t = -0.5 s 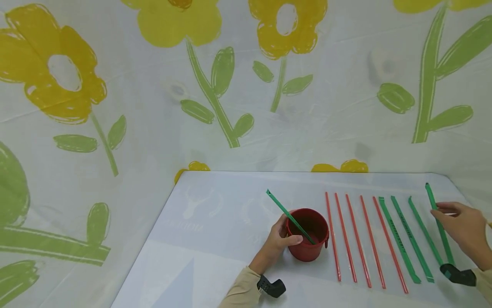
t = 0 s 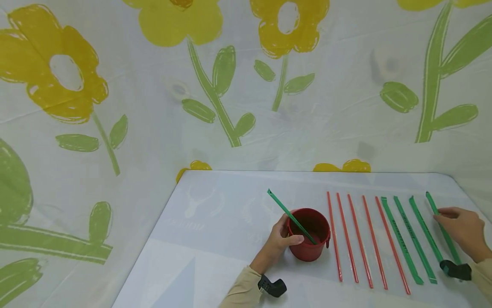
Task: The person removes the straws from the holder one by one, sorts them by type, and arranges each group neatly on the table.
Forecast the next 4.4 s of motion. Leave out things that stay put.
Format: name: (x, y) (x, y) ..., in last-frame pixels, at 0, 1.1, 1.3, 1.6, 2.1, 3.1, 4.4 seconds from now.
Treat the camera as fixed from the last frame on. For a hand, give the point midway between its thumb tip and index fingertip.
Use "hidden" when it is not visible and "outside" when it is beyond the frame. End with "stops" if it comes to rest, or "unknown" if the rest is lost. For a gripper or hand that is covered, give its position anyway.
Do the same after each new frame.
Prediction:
green wrapped straw: (445, 230) (454, 240) stops
right hand: (445, 217) (442, 215) (433, 209) (417, 204) (394, 197) (355, 201) (301, 210)

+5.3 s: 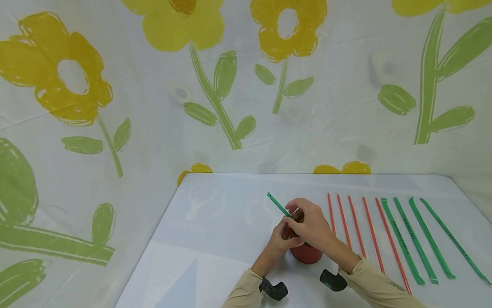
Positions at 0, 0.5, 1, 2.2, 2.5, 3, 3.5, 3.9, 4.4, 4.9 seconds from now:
green wrapped straw: (291, 218) (294, 218) (299, 210) (333, 186) (350, 176) (384, 170) (399, 177) (414, 181) (431, 187) (451, 195)
right hand: (286, 216) (289, 216) (297, 208) (337, 179) (355, 170) (390, 163) (407, 168) (421, 171) (439, 174) (459, 179)

